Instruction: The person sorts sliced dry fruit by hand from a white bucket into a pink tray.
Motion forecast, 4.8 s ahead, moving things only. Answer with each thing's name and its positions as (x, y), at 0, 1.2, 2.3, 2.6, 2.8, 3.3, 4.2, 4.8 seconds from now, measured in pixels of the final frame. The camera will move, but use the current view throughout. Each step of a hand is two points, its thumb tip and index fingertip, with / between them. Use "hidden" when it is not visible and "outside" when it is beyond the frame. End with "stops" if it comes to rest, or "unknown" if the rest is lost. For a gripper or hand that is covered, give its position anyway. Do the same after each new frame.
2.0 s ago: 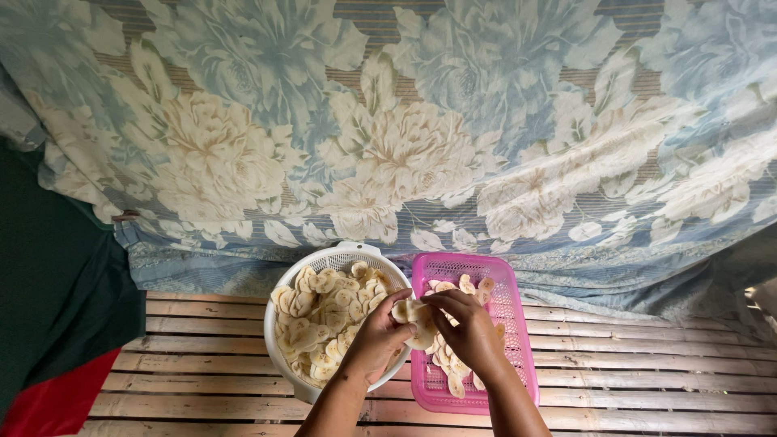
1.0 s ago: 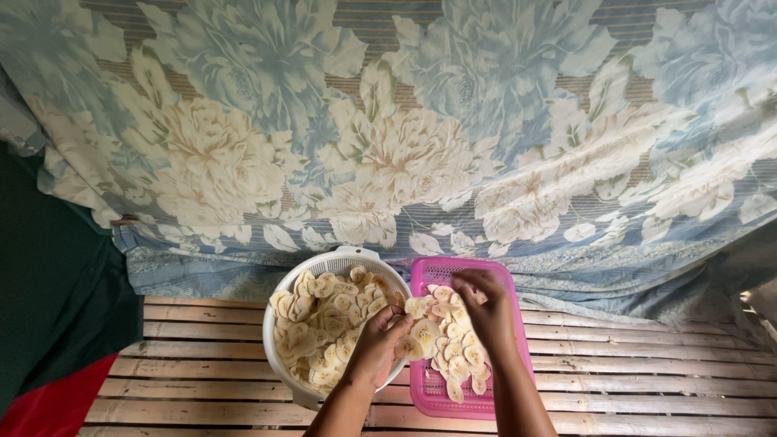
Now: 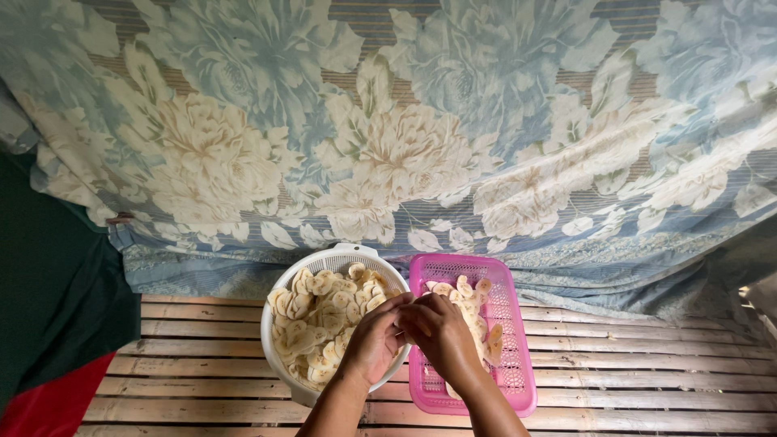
clump of banana slices: (406, 325) (383, 290) (404, 306) (406, 309) (408, 313) (421, 318) stops
left hand: (394, 310)/(410, 298) (377, 300)/(368, 277) (417, 313)/(401, 288) (422, 317)/(408, 289) (425, 322)/(411, 292) (422, 321)/(415, 294) (408, 313)/(422, 293) (420, 332)/(410, 292)
right hand: (406, 326)/(404, 312) (472, 282)/(469, 269) (427, 311)/(422, 297) (428, 313)/(425, 296) (428, 313)/(428, 299) (477, 297)/(472, 291) (427, 334)/(425, 311) (445, 330)/(444, 311)

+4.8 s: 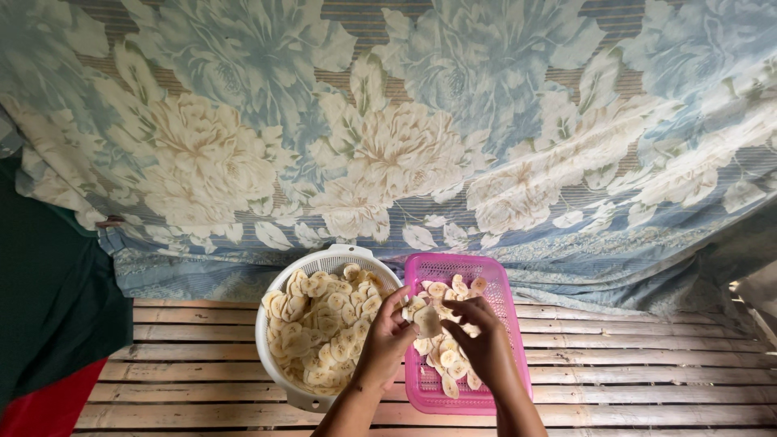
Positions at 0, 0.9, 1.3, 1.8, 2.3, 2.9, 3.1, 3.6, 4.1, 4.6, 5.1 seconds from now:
clump of banana slices: (422, 318) (419, 318) (415, 319) (424, 324) (421, 322) (422, 322) (423, 318) (428, 319) (406, 296) (437, 306) (428, 308)
left hand: (419, 329)/(408, 289) (419, 330)/(412, 295) (415, 328)/(408, 293) (420, 337)/(411, 284) (412, 326)/(401, 285) (414, 327)/(405, 283) (414, 321)/(413, 287) (416, 312)/(420, 315) (396, 292)/(401, 293) (425, 304)/(435, 301) (419, 302)/(427, 289)
right hand: (443, 327)/(443, 308) (435, 332)/(436, 325) (459, 316)/(456, 312) (434, 318)/(435, 312) (449, 316)/(449, 302) (433, 328)/(430, 320) (446, 319)/(443, 315) (447, 323)/(445, 318) (489, 288)/(489, 286) (463, 301)/(456, 294) (444, 311)/(446, 293)

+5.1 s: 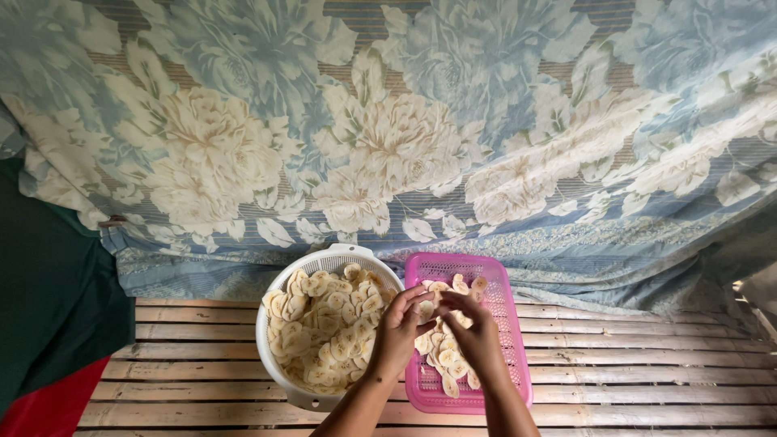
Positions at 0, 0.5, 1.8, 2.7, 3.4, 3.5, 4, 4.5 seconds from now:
clump of banana slices: hidden hidden (331, 319) (387, 306) (403, 301) stops
left hand: (418, 303)/(425, 289) (349, 316)/(324, 292) (335, 338)/(331, 316) (385, 306)/(395, 295) (396, 310)/(404, 289) (398, 307)/(404, 285) (393, 302)/(407, 280) (388, 298)/(399, 280)
right hand: (442, 311)/(444, 294) (487, 297)/(482, 292) (464, 311)/(461, 308) (405, 321)/(406, 312) (409, 319)/(414, 308) (408, 321)/(410, 312) (411, 315)/(419, 302) (427, 311)/(430, 307)

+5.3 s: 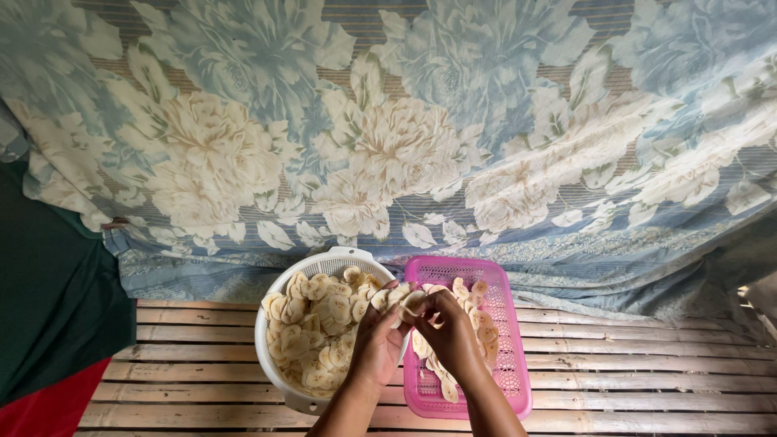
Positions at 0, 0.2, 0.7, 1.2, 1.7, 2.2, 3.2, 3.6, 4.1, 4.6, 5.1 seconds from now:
clump of banana slices: (398, 300) (390, 303) (387, 305) (384, 306) (392, 301) (380, 296) (409, 304) (406, 303) (405, 305) (410, 306) (402, 305)
left hand: (396, 309)/(397, 282) (384, 306)/(384, 282) (389, 307)/(388, 286) (395, 313)/(385, 285) (407, 312)/(397, 278) (388, 301)/(380, 275) (414, 319)/(414, 283) (407, 323)/(409, 282) (401, 314)/(411, 292) (402, 311)/(416, 294) (391, 305)/(404, 292)
right hand: (412, 319)/(419, 312) (414, 332)/(419, 323) (415, 337)/(412, 327) (444, 314)/(441, 311) (426, 323)/(424, 313) (461, 316)/(468, 298) (418, 320)/(422, 308) (427, 319)/(433, 315) (454, 320)/(453, 313) (411, 323)/(424, 318) (457, 300)/(456, 297)

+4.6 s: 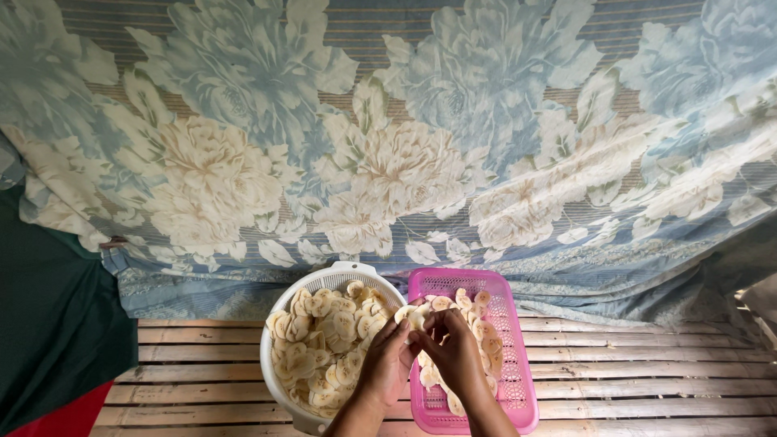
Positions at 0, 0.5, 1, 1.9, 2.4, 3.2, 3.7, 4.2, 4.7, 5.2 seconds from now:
clump of banana slices: (413, 317) (405, 315) (410, 317) (408, 319) (415, 319) (429, 321) (427, 332) (448, 338) hidden hidden
left hand: (404, 322)/(418, 305) (394, 316)/(407, 303) (397, 318)/(414, 304) (396, 318)/(411, 306) (409, 318)/(425, 307) (421, 323)/(433, 305) (436, 344)/(431, 302) (447, 345)/(443, 301) (346, 323)/(322, 307) (350, 320)/(323, 291)
right hand: (414, 334)/(427, 328) (460, 310)/(459, 307) (438, 317)/(438, 309) (452, 328)/(456, 327) (437, 318)/(438, 311) (441, 324)/(443, 312) (483, 312)/(486, 301) (460, 334)/(455, 320) (487, 320)/(489, 309) (472, 325)/(473, 315)

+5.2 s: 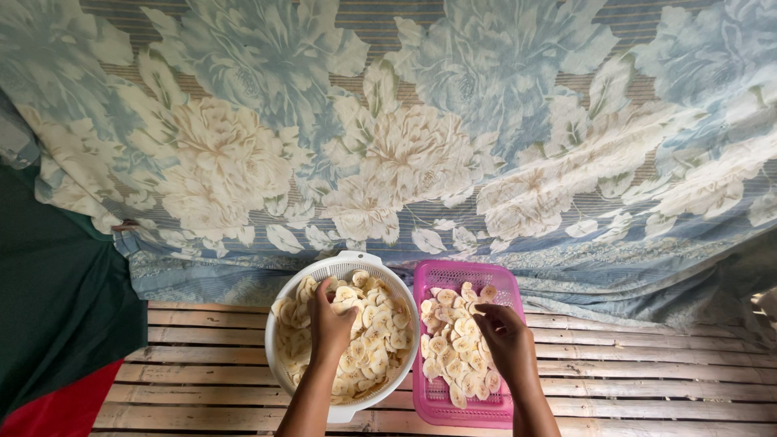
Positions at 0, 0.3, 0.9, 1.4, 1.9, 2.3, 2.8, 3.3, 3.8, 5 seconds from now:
clump of banana slices: (344, 300) (347, 309) (366, 309) (397, 314) (403, 310) (407, 316) (410, 308) stops
left hand: (356, 311)/(330, 282) (357, 310)/(351, 295) (360, 304)/(359, 295) (391, 337)/(395, 301) (398, 339)/(403, 298) (399, 324)/(407, 300) (406, 318)/(404, 294) (416, 324)/(414, 299) (403, 321)/(405, 296) (407, 317)/(406, 294)
right hand: (477, 319)/(478, 309) (454, 322)/(451, 316) (399, 332)/(393, 315) (405, 337)/(400, 308) (408, 335)/(402, 312) (470, 288)/(458, 290) (431, 321)/(430, 305) (423, 321)/(425, 304) (457, 293)/(455, 285) (427, 322)/(422, 311)

